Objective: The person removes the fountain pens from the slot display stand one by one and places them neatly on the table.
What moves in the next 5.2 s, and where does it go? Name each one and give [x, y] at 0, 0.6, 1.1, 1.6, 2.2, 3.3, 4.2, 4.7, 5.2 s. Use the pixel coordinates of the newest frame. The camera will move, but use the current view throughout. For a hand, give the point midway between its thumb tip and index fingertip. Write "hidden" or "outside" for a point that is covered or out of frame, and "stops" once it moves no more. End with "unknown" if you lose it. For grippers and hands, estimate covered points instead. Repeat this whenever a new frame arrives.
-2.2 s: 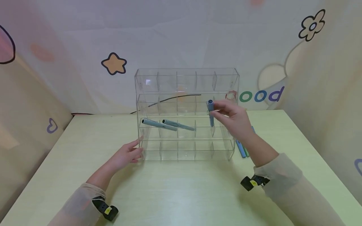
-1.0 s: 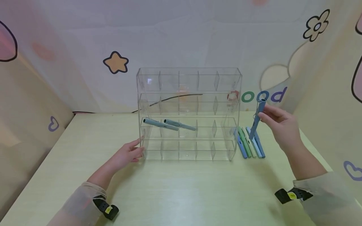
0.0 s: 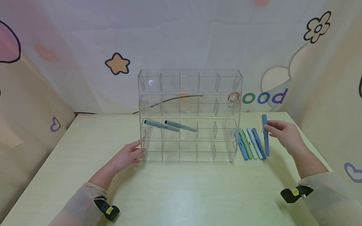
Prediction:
blue fountain pen: [266, 135] [269, 140] [270, 144] [269, 145] [270, 146] [264, 143] [264, 143] [264, 143] [265, 149]
right hand: [261, 123] [262, 127] [262, 130] [261, 131] [262, 133] [259, 134] [258, 134] [258, 134] [261, 130]

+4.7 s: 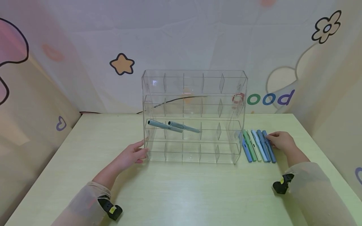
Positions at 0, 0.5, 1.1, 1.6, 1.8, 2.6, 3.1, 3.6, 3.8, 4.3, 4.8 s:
right hand: [263, 135] [266, 132] [255, 129] [246, 129] [244, 129] [237, 127] [223, 125] [207, 120] [203, 120] [194, 117] [186, 121]

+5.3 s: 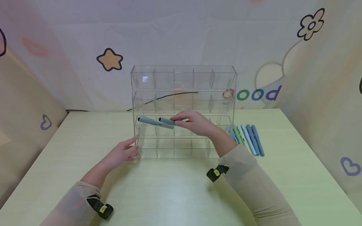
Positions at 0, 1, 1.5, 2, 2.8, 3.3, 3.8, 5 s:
gray-green fountain pen: [174, 123] [178, 118] [178, 112] [189, 112] [221, 123] [232, 125] [244, 126] [261, 131]
right hand: [176, 121] [178, 117] [179, 112] [191, 111] [220, 121] [230, 122] [241, 122] [257, 124]

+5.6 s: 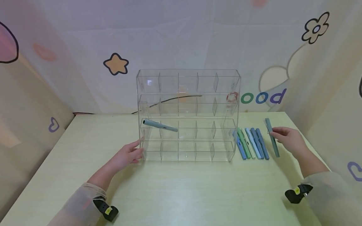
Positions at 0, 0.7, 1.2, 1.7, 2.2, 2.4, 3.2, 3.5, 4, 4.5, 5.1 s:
gray-green fountain pen: [273, 137] [270, 143] stops
right hand: [266, 130] [265, 136] [263, 137] [263, 137] [263, 137] [264, 136] [255, 125] [248, 125] [237, 127] [229, 128] [215, 129]

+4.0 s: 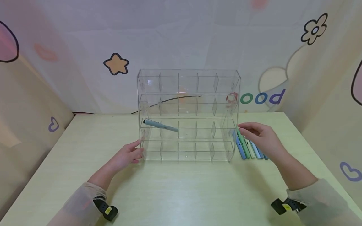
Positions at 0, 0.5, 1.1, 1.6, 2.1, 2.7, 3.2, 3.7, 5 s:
gray-green fountain pen: [160, 126] [160, 126] [160, 126] [160, 126] [160, 126] [160, 126] [160, 126] [159, 125] [172, 114]
right hand: [237, 127] [229, 128] [215, 129] [202, 129] [189, 126] [178, 124] [167, 124] [160, 125] [173, 113]

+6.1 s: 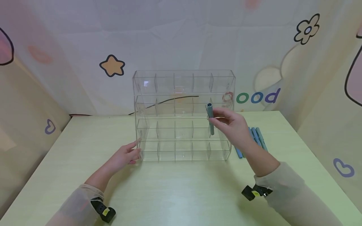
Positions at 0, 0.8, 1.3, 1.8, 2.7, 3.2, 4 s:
gray-green fountain pen: [211, 119] [238, 122] [246, 123] [254, 125] [261, 129] [264, 131] [272, 137]
right hand: [210, 116] [235, 117] [243, 119] [250, 120] [256, 123] [259, 124] [265, 128]

